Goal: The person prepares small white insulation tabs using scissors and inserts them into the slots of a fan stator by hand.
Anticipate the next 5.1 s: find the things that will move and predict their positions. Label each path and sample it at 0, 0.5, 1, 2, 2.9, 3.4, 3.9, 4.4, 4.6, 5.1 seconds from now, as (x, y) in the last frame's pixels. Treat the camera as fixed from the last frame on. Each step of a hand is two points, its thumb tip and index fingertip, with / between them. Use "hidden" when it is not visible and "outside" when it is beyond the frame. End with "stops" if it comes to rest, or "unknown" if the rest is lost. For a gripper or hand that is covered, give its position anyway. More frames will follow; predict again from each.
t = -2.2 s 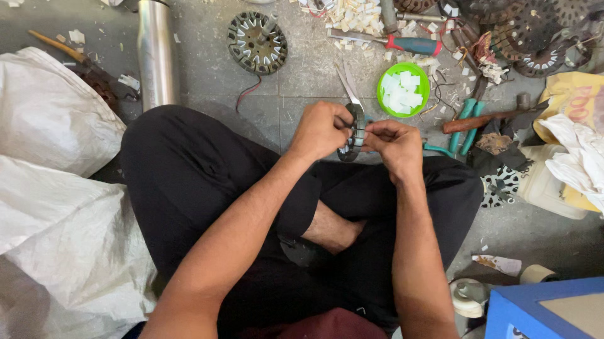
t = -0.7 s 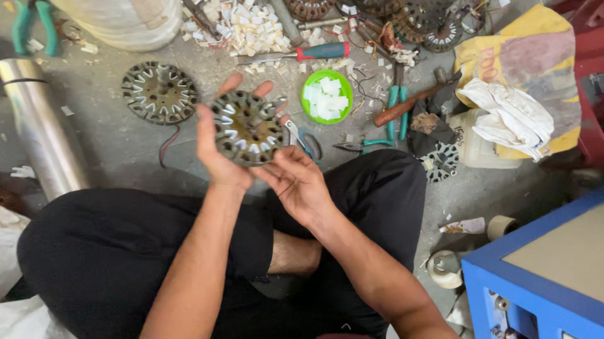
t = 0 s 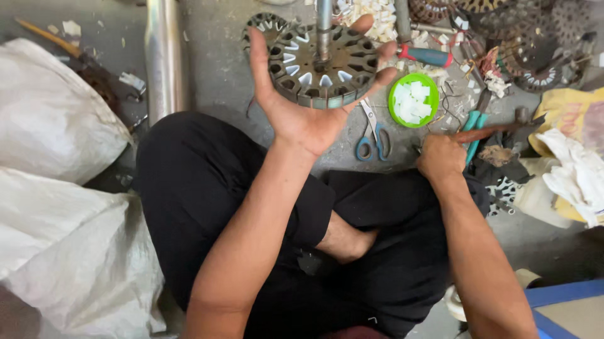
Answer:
round metal fan stator with shaft: (322, 66) (321, 67) (327, 64) (366, 85) (356, 94) (356, 98) (359, 100) (356, 93) (357, 96) (362, 103)
teal-handled needle-nose pliers: (421, 151) (393, 195) (373, 231) (381, 187) (377, 189) (376, 191) (373, 193) (372, 186) stops
left hand: (246, 40)/(340, 19) (251, 49)/(282, 37) (250, 53)/(312, 26) (342, 88)/(334, 66) (313, 77)/(371, 68) (337, 81)/(377, 53) (339, 101)/(384, 47) (328, 70)/(382, 37) (335, 78)/(381, 39) (350, 99)/(388, 45)
right hand: (426, 158)/(432, 148) (385, 187)/(389, 158) (380, 242)/(368, 225) (383, 204)/(368, 216) (372, 199)/(362, 209) (381, 199)/(364, 213) (375, 201)/(372, 222) (375, 197)/(356, 209) (375, 203)/(356, 212) (378, 198)/(358, 204)

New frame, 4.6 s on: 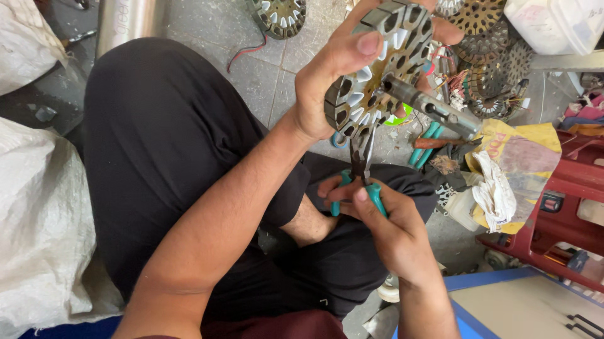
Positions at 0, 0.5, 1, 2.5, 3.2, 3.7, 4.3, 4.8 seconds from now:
round metal fan stator with shaft: (380, 72) (385, 79) (383, 83) (395, 100) (359, 56) (333, 43) (326, 99) (332, 108)
teal-handled needle-nose pliers: (360, 176) (360, 176) (357, 178) (358, 185) (348, 185) (330, 142) (333, 115) (333, 115)
left hand: (368, 44)/(418, 17) (381, 69)/(425, 25) (384, 67)/(430, 34) (394, 112)/(438, 70) (310, 11)/(366, 5) outside (286, 52)/(330, 77) (284, 64)/(314, 86)
right hand: (360, 190)/(336, 198) (361, 187)/(338, 190) (360, 191)/(332, 199) (365, 194)/(333, 206) (339, 201)/(324, 208) (317, 143)/(328, 146) (349, 137)/(378, 111) (335, 128)/(356, 111)

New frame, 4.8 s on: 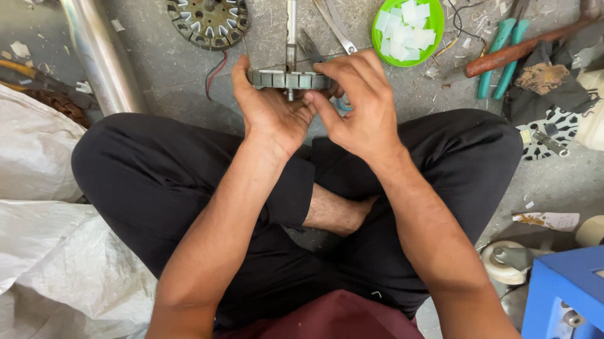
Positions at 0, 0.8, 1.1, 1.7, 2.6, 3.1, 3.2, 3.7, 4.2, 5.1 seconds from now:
round metal fan stator with shaft: (290, 80) (293, 80) (297, 77) (299, 77) (325, 97) stops
small white insulation tab: hidden hidden hidden hidden (387, 6) (362, 63) (361, 64) (369, 67) (370, 70) (370, 75)
left hand: (239, 57)/(293, 52) (233, 53)/(309, 41) (240, 51)/(322, 43) (317, 48)/(306, 46) (313, 57)/(296, 67) (358, 59)/(359, 52) (359, 64)/(357, 55) (358, 62)/(366, 65) (368, 74)/(367, 64) (364, 73)/(360, 70)
right hand: (312, 96)/(317, 68) (326, 102)/(323, 77) (331, 97)/(330, 76) (326, 111)/(310, 94) (384, 20)/outside (365, 74)/(373, 45) (368, 82)/(375, 45) (367, 92)/(379, 79) (379, 84)/(385, 69) (403, 65)/(388, 62)

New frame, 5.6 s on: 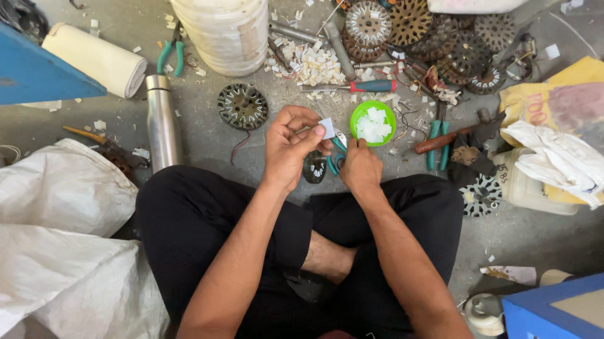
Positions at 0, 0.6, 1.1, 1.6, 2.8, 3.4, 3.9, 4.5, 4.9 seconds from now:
blue-handled scissors: (341, 139) (343, 142) (378, 138) (335, 174) (332, 169) (333, 168) (334, 169) (351, 156) (356, 151)
small white insulation tab: (327, 128) (310, 123) (298, 122) (297, 116) (288, 113) (285, 113) (282, 116) (281, 120) (288, 113)
left hand: (321, 128)/(316, 119) (309, 128)/(310, 112) (298, 121)/(296, 108) (297, 120)/(291, 108) (287, 118)/(287, 105) (284, 118)/(283, 106) (281, 120)/(281, 107) (285, 124)/(284, 103) (289, 119)/(283, 99)
right hand: (346, 162)/(352, 144) (344, 166)/(356, 151) (368, 163)/(379, 151) (351, 215)/(336, 206) (341, 215)/(332, 201) (345, 212)/(338, 203) (345, 214)/(340, 203) (356, 198)/(348, 186) (369, 192)/(347, 180)

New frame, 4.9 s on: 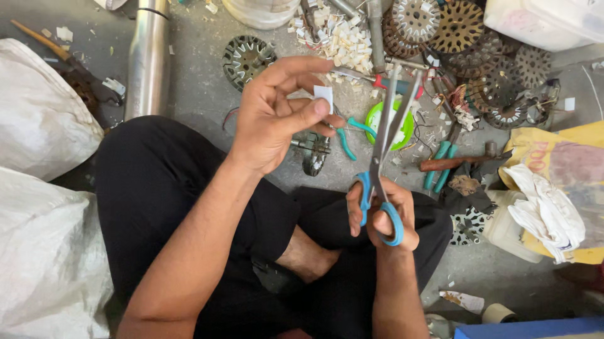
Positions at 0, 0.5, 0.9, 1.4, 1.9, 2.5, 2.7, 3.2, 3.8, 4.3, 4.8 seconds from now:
blue-handled scissors: (378, 168) (345, 179) (345, 176) (345, 175) (346, 173) (349, 176) (348, 176) stops
small white insulation tab: (324, 98) (323, 100) (321, 97) (321, 98) (318, 97) (322, 100) (321, 99) (318, 100) (317, 104) (316, 106) (314, 111)
left hand: (323, 106)/(323, 78) (322, 107)/(320, 87) (320, 105)/(320, 88) (321, 105)/(321, 88) (318, 104)/(318, 89) (320, 107)/(322, 89) (318, 105)/(321, 87) (315, 106)/(316, 89) (311, 103)/(313, 93) stops
right hand: (382, 221)/(353, 194) (351, 232)/(335, 209) (347, 229)/(334, 207) (347, 229)/(335, 208) (348, 227)/(338, 208) (357, 234)/(342, 211) (357, 234)/(340, 210) (350, 230)/(340, 212) (351, 234)/(337, 212) (347, 234)/(337, 214) (347, 230)/(341, 213)

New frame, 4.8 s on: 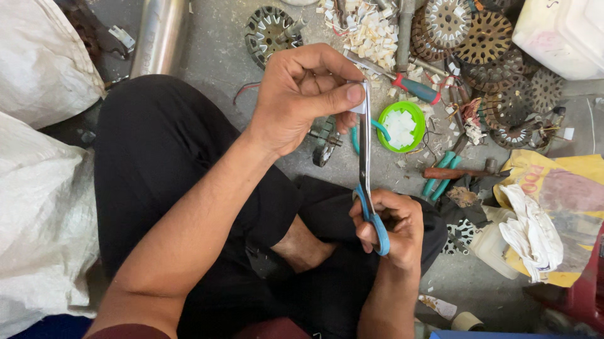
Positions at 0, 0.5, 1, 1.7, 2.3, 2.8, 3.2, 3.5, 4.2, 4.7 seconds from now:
blue-handled scissors: (365, 172) (406, 146) (382, 164) (380, 158) (378, 159) (374, 157) (376, 152) (379, 148) (442, 178) (442, 178)
small white insulation tab: (360, 100) (370, 92) (366, 104) (370, 112) (372, 113) (368, 112) (368, 110) (381, 131) (383, 148) (387, 140)
left hand: (356, 92)/(358, 81) (369, 89)/(368, 77) (365, 100)/(361, 93) (368, 110)/(366, 100) (372, 110)/(369, 103) (369, 108)/(364, 101) (367, 109)/(371, 93) (375, 128)/(380, 112) (377, 142)/(379, 137) (382, 138)/(377, 133)
right hand: (362, 227)/(355, 209) (367, 169)/(374, 162) (365, 224)/(342, 195) (361, 221)/(347, 195) (360, 217)/(348, 195) (359, 217)/(350, 198) (344, 191)/(350, 179) (357, 167)/(375, 159) (389, 150)/(399, 147) (389, 148)/(391, 144)

